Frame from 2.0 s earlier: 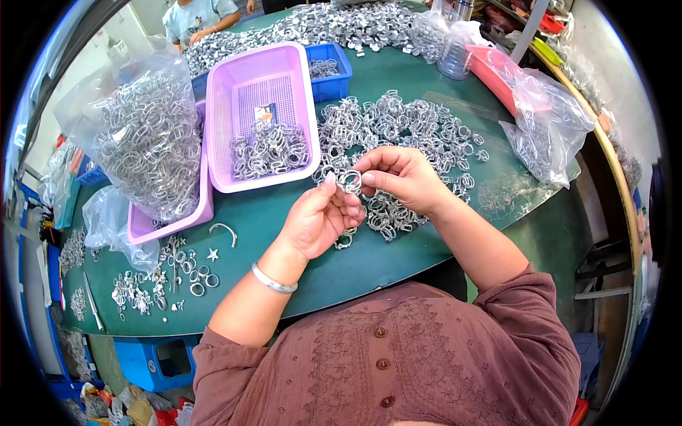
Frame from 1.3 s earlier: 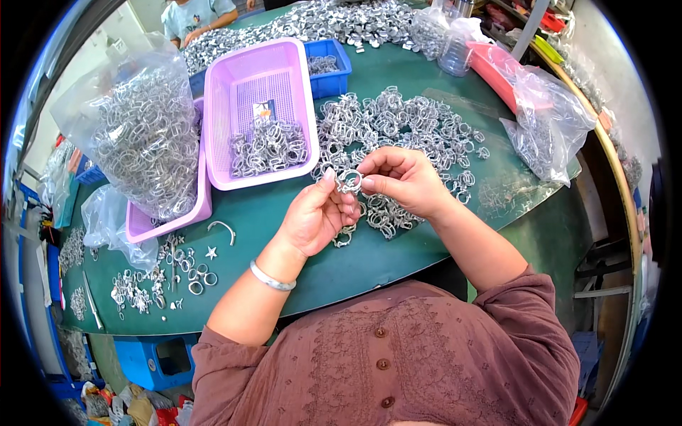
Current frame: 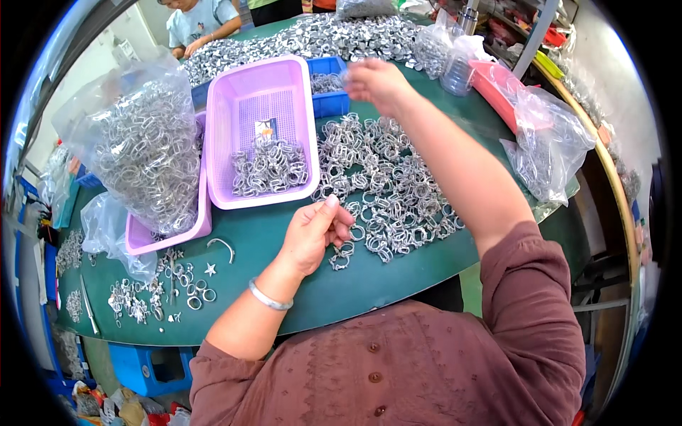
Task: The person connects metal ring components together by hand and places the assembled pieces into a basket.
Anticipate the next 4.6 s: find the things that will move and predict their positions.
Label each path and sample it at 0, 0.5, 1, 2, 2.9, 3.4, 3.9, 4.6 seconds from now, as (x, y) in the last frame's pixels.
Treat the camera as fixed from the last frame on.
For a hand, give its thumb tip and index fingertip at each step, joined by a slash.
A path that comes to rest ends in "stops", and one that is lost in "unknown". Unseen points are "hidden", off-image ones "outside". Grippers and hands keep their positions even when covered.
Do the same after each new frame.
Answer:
silver metal ring: hidden hidden (359, 164) (345, 204) (339, 202) stops
left hand: (330, 195)/(348, 221) (337, 207)/(346, 221) (339, 209)/(341, 201) (339, 213)/(337, 196) (327, 207)/(336, 190) (326, 205)/(336, 190) (319, 201)/(329, 186) (320, 198)/(328, 184)
right hand: (344, 74)/(344, 71) (372, 163)/(375, 160) (363, 158)/(365, 157) (349, 200)/(338, 191) (347, 205)/(343, 192) (347, 204)/(344, 190) (347, 199)/(344, 183) (348, 199)/(343, 182)

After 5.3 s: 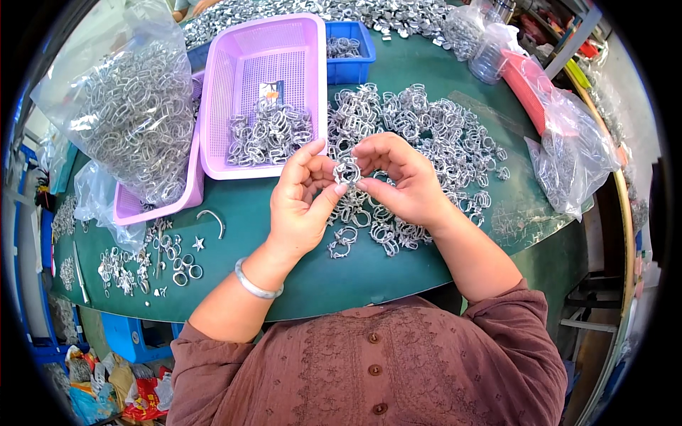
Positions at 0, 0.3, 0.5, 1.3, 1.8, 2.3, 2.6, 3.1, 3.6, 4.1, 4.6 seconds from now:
silver metal ring: (346, 174) (348, 173) (348, 173) (353, 179) (573, 107) hidden hidden hidden hidden hidden hidden
silver metal ring: hidden hidden hidden hidden hidden hidden hidden hidden (410, 124) (352, 173) (352, 175)
left hand: (341, 188)/(321, 140) (342, 188)/(320, 139) (340, 188)/(320, 138) (340, 191)/(327, 144) (333, 194)/(338, 164) (341, 193)/(347, 173) (345, 198)/(351, 179) (348, 199)/(354, 183) (349, 198)/(353, 181) (347, 193)/(337, 158) (348, 192)/(342, 163)
right hand: (363, 183)/(358, 153) (364, 183)/(358, 149) (365, 181)/(359, 148) (367, 186)/(356, 165) (577, 107)/(577, 94) (578, 102)/(579, 91) (445, 131)/(440, 116) (417, 130)/(415, 125) (414, 119)/(411, 119) (368, 164)/(358, 157) (369, 170)/(364, 160)

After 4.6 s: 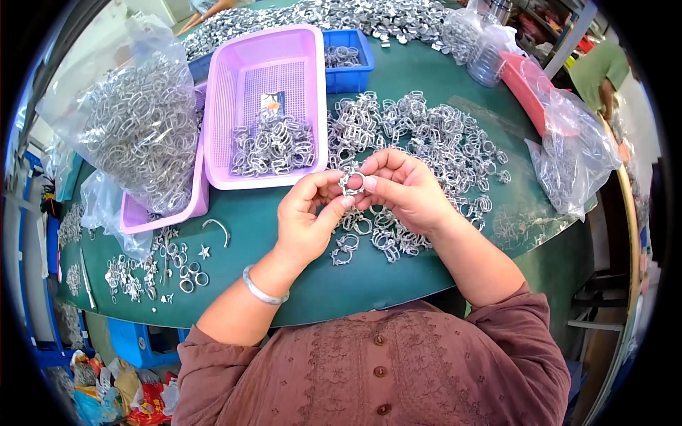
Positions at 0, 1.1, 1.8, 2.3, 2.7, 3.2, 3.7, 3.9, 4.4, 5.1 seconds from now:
left hand: (349, 200)/(342, 172) (338, 192)/(340, 169) (335, 192)/(341, 167) (327, 185)/(340, 168) (335, 186)/(344, 194) (343, 196)/(344, 176) (345, 196)/(343, 168) (345, 196)/(343, 168) (345, 194)/(341, 163) (335, 189)/(344, 167)
right hand: (369, 179)/(364, 169) (370, 181)/(360, 171) (370, 181)/(360, 171) (368, 183)/(360, 167) (366, 191)/(358, 173) stops

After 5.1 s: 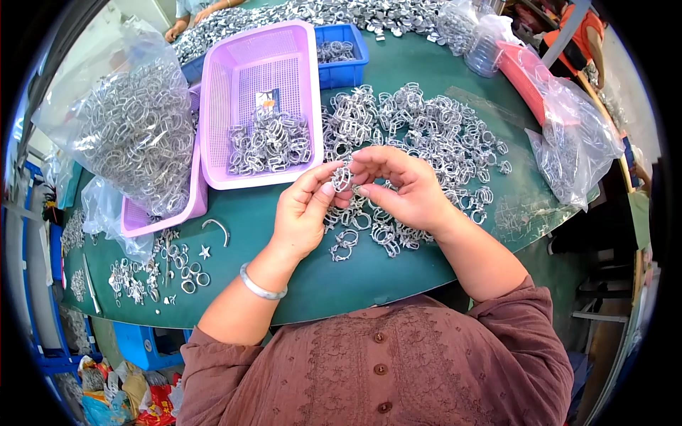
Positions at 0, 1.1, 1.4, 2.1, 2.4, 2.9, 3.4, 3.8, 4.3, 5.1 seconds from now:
silver metal ring: (342, 179) (350, 184) (349, 190) (350, 190) (347, 185) (346, 186) (348, 183) stops
left hand: (331, 184)/(340, 162) (342, 198)/(337, 160) (340, 197)/(342, 178) (348, 200)/(343, 184) (347, 198)/(337, 183) (343, 197)/(339, 182) (345, 200)/(343, 169) (343, 199)/(335, 163) (339, 199)/(336, 169) (337, 195)/(337, 170)
right hand: (365, 188)/(355, 157) (364, 195)/(360, 184) (362, 200)/(353, 186) (361, 195)/(350, 183) (360, 196)/(349, 186) (359, 198)/(350, 190) (363, 192)/(359, 169) unknown

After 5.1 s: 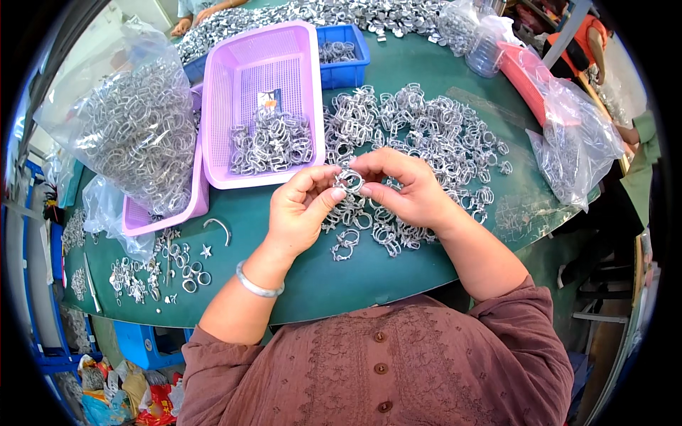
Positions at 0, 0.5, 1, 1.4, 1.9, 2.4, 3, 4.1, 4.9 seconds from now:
silver metal ring: (348, 181) (367, 49) hidden hidden hidden hidden hidden hidden hidden
silver metal ring: hidden hidden hidden (360, 134) (358, 169) (352, 181) (349, 187) (348, 178) (348, 175)
right hand: (364, 187)/(358, 167) (365, 54)/(365, 47) (351, 141)/(344, 118) (370, 147)/(358, 127) (365, 175)/(356, 159) (363, 177)/(348, 173) (360, 193)/(348, 177) (362, 185)/(358, 174) (369, 170)/(359, 168)

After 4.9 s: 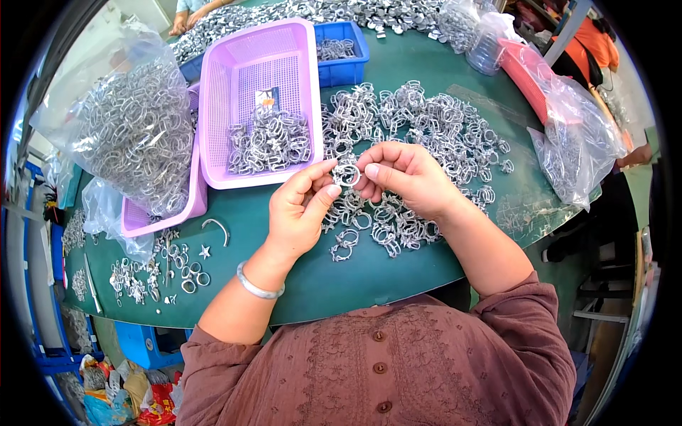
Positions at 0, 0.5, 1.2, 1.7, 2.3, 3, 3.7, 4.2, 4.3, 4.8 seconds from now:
silver metal ring: (346, 175) (349, 177) (347, 183) (349, 182) (348, 182) (346, 179) (349, 184) (353, 190) stops
left hand: (335, 190)/(334, 162) (340, 194)/(339, 163) (341, 195)/(334, 162) (343, 197)/(319, 144) (344, 198)/(318, 144) (338, 194)/(318, 144) (339, 196)/(324, 148) (343, 199)/(339, 155) stops
right hand: (369, 169)/(358, 167) (365, 180)/(363, 169) (363, 190)/(357, 177) (366, 186)/(357, 166) (366, 185)/(354, 154) (370, 183)/(357, 140) (368, 190)/(354, 149) (362, 196)/(351, 159) (361, 197)/(350, 160) (370, 175)/(361, 169)

